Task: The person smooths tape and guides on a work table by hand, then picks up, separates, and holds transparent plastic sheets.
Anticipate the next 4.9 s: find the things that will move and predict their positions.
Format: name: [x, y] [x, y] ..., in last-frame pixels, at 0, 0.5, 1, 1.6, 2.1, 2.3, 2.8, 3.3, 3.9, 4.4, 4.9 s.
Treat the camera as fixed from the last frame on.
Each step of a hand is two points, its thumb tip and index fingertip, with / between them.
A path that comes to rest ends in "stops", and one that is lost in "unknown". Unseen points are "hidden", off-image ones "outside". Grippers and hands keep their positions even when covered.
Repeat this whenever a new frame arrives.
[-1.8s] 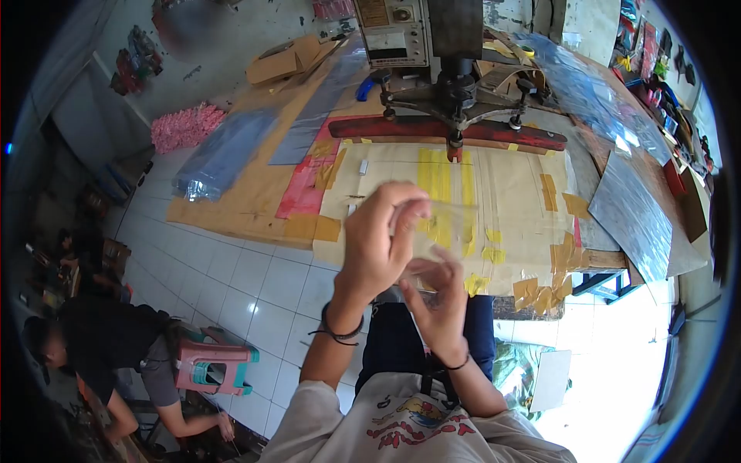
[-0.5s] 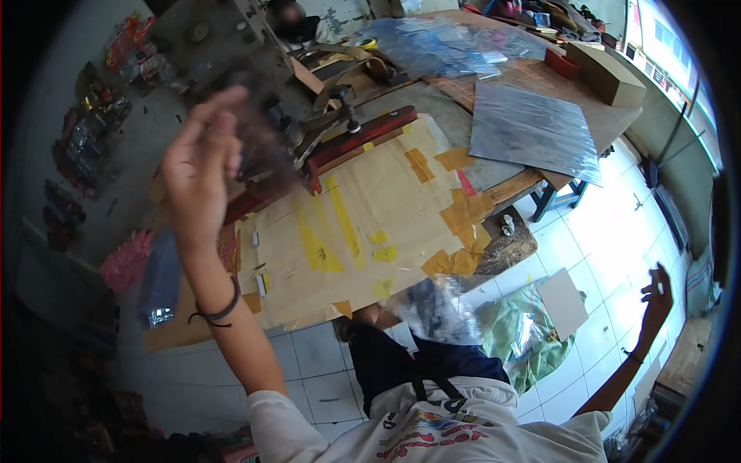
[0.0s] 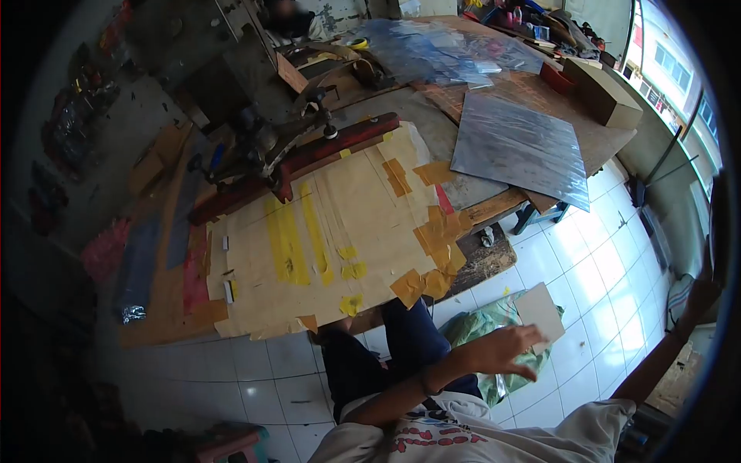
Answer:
clear plastic sheet: [493, 288] [579, 245] [562, 238] [601, 69] [473, 31] [449, 29] [459, 54] [433, 55] hidden hidden hidden
left hand: [534, 384]/[544, 340] [557, 211]/[573, 182] [505, 106]/[477, 90] [429, 268]/[427, 242] unknown
right hand: [697, 241]/[705, 221] [586, 290]/[580, 225] [596, 343]/[593, 329] [528, 7]/[518, 3] unknown

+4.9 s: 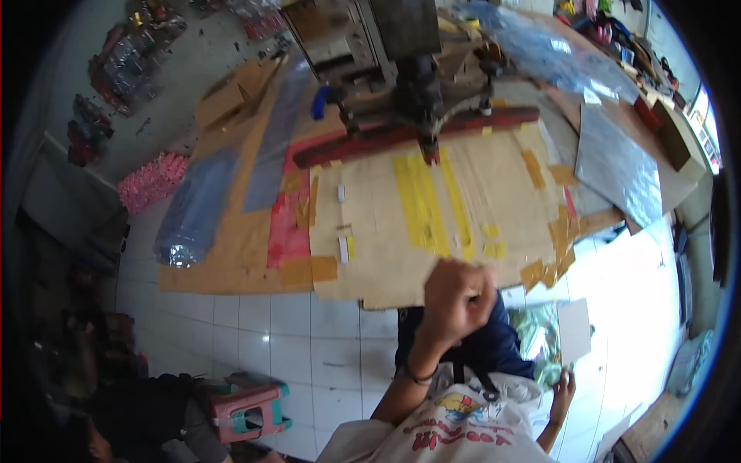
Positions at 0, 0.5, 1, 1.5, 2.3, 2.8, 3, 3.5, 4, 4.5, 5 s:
clear plastic sheet: [619, 166] [619, 166] [619, 166] [619, 166] [619, 166] [619, 166] [619, 166] [619, 166] [619, 166] [641, 178] [683, 220]
left hand: [489, 273]/[492, 271] [346, 274]/[343, 269] [342, 266]/[343, 259] [347, 270]/[344, 259] [341, 276]/[343, 267] [299, 237]/[299, 223] [308, 230]/[305, 213] [315, 245]/[313, 226] stops
right hand: [562, 374]/[563, 365] [599, 183]/[608, 164] [587, 180]/[592, 173] [572, 174]/[573, 165] [580, 172]/[577, 167] [582, 167]/[581, 164] [582, 167]/[582, 166] [593, 166]/[593, 154] [627, 130]/[634, 125] [689, 170]/[685, 170] unknown

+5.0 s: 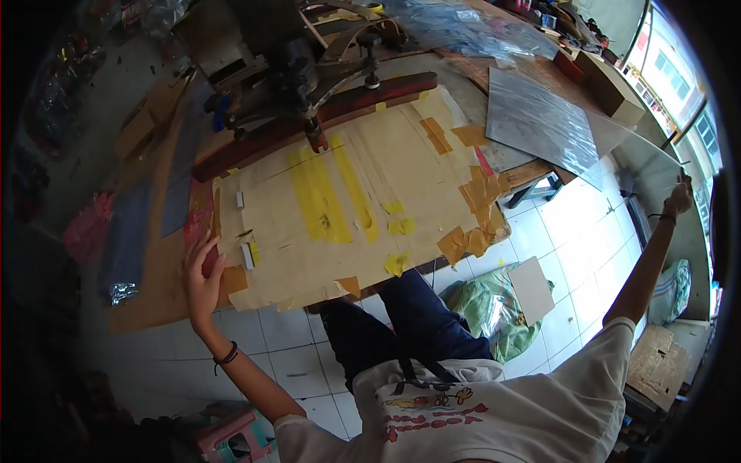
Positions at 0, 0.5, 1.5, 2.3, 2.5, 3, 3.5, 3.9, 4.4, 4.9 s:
clear plastic sheet: [625, 162] [445, 84] [386, 281] [383, 310] [356, 269] [332, 241] [336, 238] [335, 236] [333, 235] [329, 229]
left hand: [224, 257]/[216, 238] [214, 284]/[200, 265] [334, 341]/[320, 317] [304, 316]/[281, 288] [282, 289]/[264, 266] [268, 295]/[267, 296] [272, 300]/[266, 288] [270, 296]/[267, 285] [271, 296]/[271, 285] [253, 276]/[242, 258]
right hand: [683, 177]/[684, 172] [482, 237]/[471, 226] [496, 255]/[478, 243] [470, 260]/[462, 256] [445, 243]/[440, 230] [418, 238]/[412, 229] [428, 237]/[418, 231] [424, 230]/[414, 224] [423, 227]/[413, 222] [416, 179]/[412, 161]

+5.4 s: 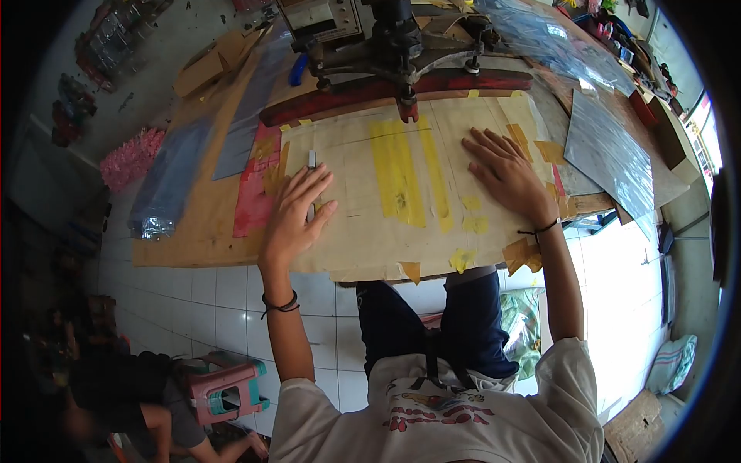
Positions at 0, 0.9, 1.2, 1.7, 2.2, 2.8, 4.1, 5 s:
left hand: [335, 203]/[329, 174] [317, 199]/[318, 185] [310, 198]/[316, 192] [310, 196]/[311, 190] [312, 197]/[309, 189] [322, 208]/[315, 194] stops
right hand: [475, 165]/[469, 140] [481, 164]/[476, 148] [483, 165]/[476, 148] [483, 165]/[479, 150] [483, 164]/[477, 153] [480, 174]/[474, 164] stops

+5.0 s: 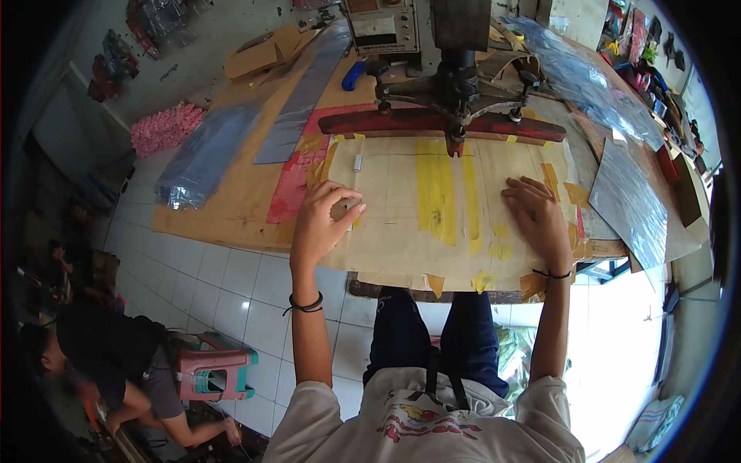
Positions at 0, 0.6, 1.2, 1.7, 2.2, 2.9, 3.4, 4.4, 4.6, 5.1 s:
clear plastic sheet: [446, 212] [445, 214] [454, 234] [451, 236] [450, 240] [449, 217] [445, 208] [446, 204] stops
left hand: [361, 206]/[356, 197] [358, 204]/[356, 199] [432, 217]/[417, 180] [413, 215]/[417, 201] [424, 228]/[420, 196] [407, 183]/[390, 154] [403, 181]/[381, 153] [391, 170]/[378, 149] [389, 171]/[379, 151] [391, 210]/[386, 173]
right hand: [512, 201]/[508, 195] [471, 213]/[468, 180] [519, 225]/[520, 182] [523, 220]/[520, 204] [488, 241]/[494, 202] [490, 211]/[495, 174] [474, 190]/[474, 157] [482, 179]/[482, 156] [485, 181]/[484, 159] [509, 210]/[504, 194]

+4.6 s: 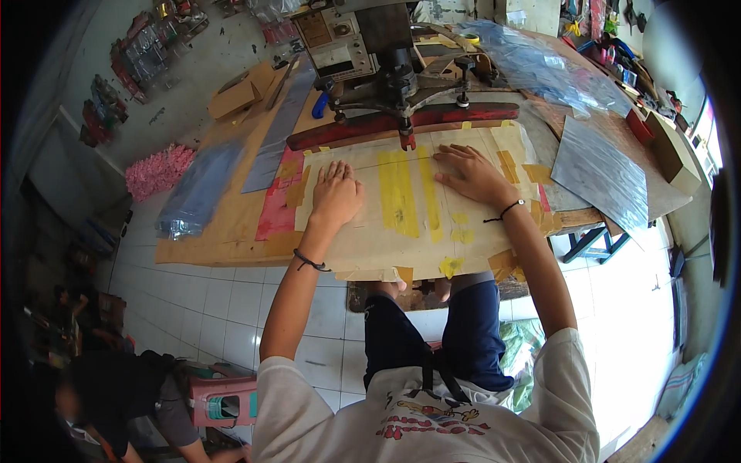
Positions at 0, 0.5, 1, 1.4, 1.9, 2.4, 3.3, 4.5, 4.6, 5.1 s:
left hand: [356, 183]/[346, 166] [356, 214]/[350, 184] [353, 205]/[347, 175] [355, 209]/[346, 177] [355, 212]/[346, 176] [353, 214]/[347, 177] [355, 212]/[346, 179] [354, 212]/[345, 176] stops
right hand: [440, 176]/[438, 157] [466, 198]/[459, 184] [455, 194]/[448, 165] stops

